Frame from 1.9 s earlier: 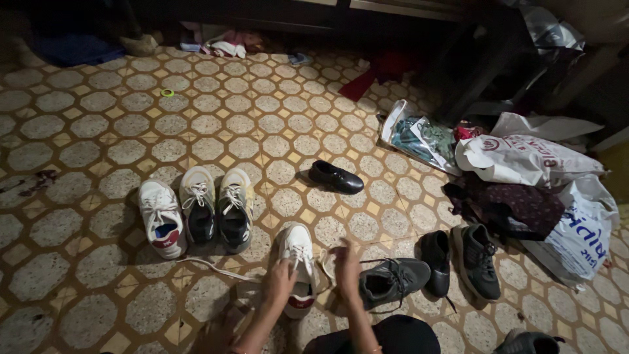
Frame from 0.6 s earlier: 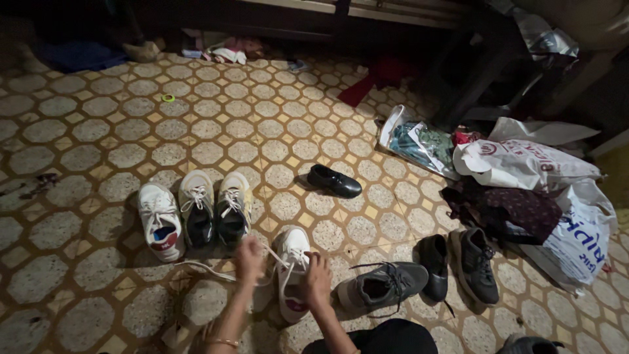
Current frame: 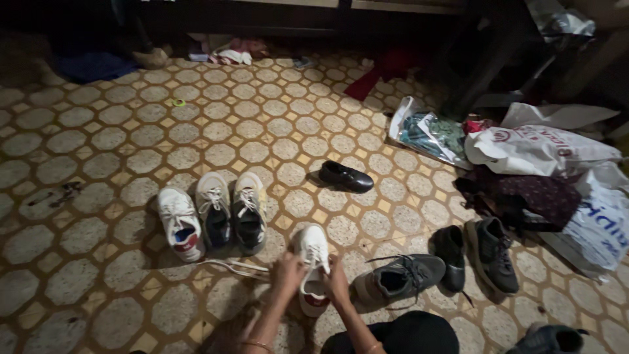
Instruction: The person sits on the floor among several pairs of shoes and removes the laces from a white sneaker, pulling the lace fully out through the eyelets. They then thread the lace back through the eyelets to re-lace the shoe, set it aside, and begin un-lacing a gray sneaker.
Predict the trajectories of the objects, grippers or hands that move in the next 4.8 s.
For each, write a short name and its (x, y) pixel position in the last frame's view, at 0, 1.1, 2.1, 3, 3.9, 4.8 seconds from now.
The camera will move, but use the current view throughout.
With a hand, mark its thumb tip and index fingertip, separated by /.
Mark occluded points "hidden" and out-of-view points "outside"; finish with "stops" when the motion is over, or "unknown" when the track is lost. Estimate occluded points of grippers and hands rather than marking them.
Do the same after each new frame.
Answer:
left hand: (305, 262)/(299, 260) (338, 252)/(333, 260) (298, 234)/(298, 238) (322, 258)/(321, 262) (306, 260)/(305, 243) (302, 251)/(297, 256)
right hand: (320, 268)/(329, 251) (352, 243)/(337, 235) (326, 260)/(331, 254) (324, 258)/(325, 260) (412, 241)/(409, 240) (343, 253)/(341, 257)

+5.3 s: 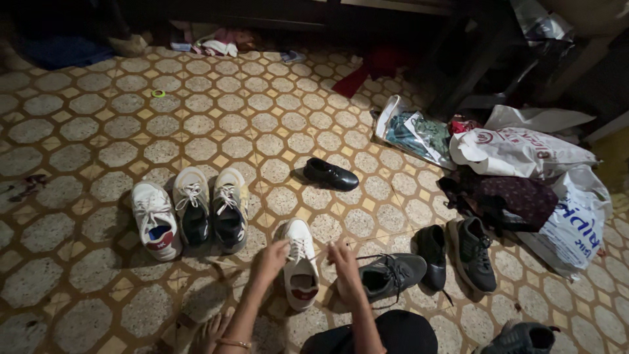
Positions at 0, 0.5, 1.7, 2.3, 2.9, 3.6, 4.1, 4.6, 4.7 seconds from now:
left hand: (289, 249)/(290, 246) (301, 233)/(315, 239) (309, 241)/(305, 241) (271, 233)/(268, 236) (291, 253)/(287, 243) (298, 254)/(297, 254) (300, 258)/(295, 259) (308, 252)/(307, 253) (306, 252)/(307, 251)
right hand: (329, 246)/(325, 254) (312, 257)/(307, 255) (312, 257)/(317, 235) (370, 248)/(366, 238) (320, 263)/(324, 254) (319, 262)/(319, 258) (325, 267)/(324, 268) (314, 252)/(308, 252) (312, 252)/(306, 252)

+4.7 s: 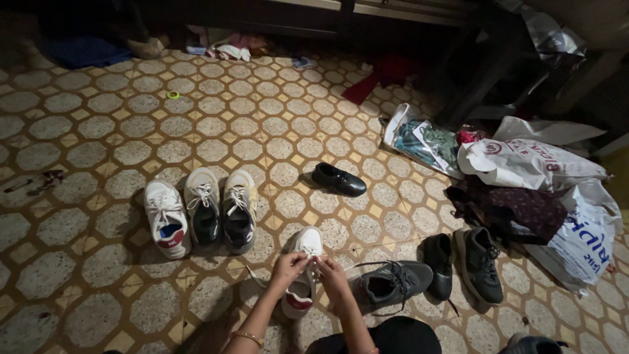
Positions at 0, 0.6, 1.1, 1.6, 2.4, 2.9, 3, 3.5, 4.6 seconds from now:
left hand: (312, 256)/(312, 255) (313, 264)/(311, 259) (312, 258)/(307, 255) (304, 265)/(306, 260) (311, 257)/(313, 265) (311, 254)/(309, 262) (310, 251)/(305, 258) (310, 244)/(306, 251) (309, 272)/(307, 272)
right hand: (317, 256)/(311, 256) (315, 256)/(313, 252) (311, 263)/(311, 258) (308, 255)/(308, 255) (306, 275)/(313, 270) (306, 272)/(309, 272) (307, 275)/(307, 274) (297, 277)/(300, 279) (326, 268)/(327, 271)

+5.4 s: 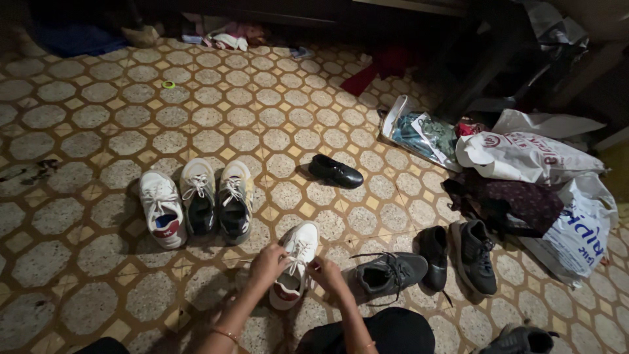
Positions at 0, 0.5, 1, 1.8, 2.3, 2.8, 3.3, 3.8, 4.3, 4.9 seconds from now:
left hand: (293, 258)/(286, 255) (299, 242)/(302, 249) (304, 252)/(302, 247) (307, 252)/(301, 246) (295, 256)/(296, 251) (295, 256)/(295, 253) (307, 252)/(305, 260) (300, 256)/(303, 262) (296, 257)/(292, 254) (300, 253)/(296, 251)
right hand: (305, 269)/(309, 265) (312, 253)/(304, 253) (308, 249)/(308, 243) (304, 257)/(304, 251) (299, 250)/(301, 249) (298, 251)/(299, 246) (303, 258)/(306, 257) (301, 258)/(304, 260) (305, 261)/(306, 261) (299, 265)/(305, 265)

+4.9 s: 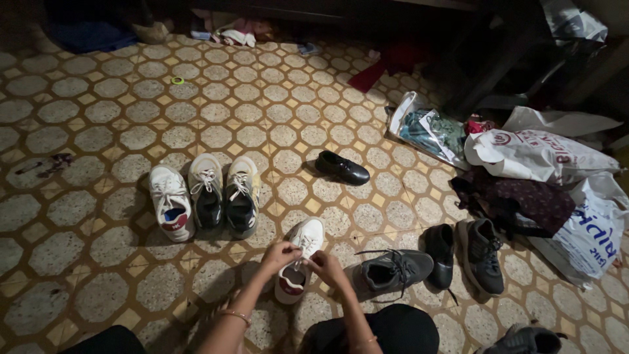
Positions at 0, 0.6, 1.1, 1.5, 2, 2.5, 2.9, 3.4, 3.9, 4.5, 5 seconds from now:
white sneaker with red heel: (299, 261) (300, 261) (301, 257) (258, 178) (222, 178) stops
gray sneaker with dark laces: (391, 272) (391, 272) (391, 272) (391, 272) (391, 270) (391, 272) (356, 247) (321, 254) (321, 253) (321, 257) (324, 258)
left hand: (305, 249)/(301, 247) (306, 241)/(297, 244) (288, 255)/(285, 243) (241, 192)/(238, 189) (238, 195)/(220, 169) (269, 225)/(259, 202) (313, 255)/(313, 238) (313, 245)/(317, 237) (318, 249)/(320, 233) (315, 253)/(317, 236) (331, 264)/(330, 254)
right hand: (304, 260)/(311, 261) (307, 260)/(313, 262) (328, 236)/(328, 240) (335, 233)/(334, 238) (349, 238)/(355, 239) (351, 258)/(372, 258) (321, 257)/(328, 244) (305, 264)/(310, 255) (327, 248)/(332, 242) (349, 246)/(339, 246) (379, 257)/(372, 250)

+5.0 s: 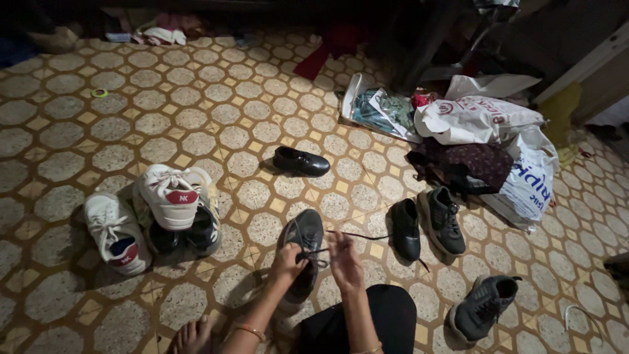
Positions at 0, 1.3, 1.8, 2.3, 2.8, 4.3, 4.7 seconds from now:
left hand: (309, 258)/(306, 249) (256, 212)/(237, 206) (315, 269)/(311, 271) (308, 246)/(304, 243) (260, 225)/(263, 225) (294, 256)/(297, 246) (281, 242)/(277, 243)
right hand: (353, 242)/(346, 236) (308, 255)/(308, 249) (310, 245)/(312, 248) (319, 244)/(311, 245) (347, 232)/(341, 238) (308, 256)/(310, 261) (307, 255)/(307, 262)

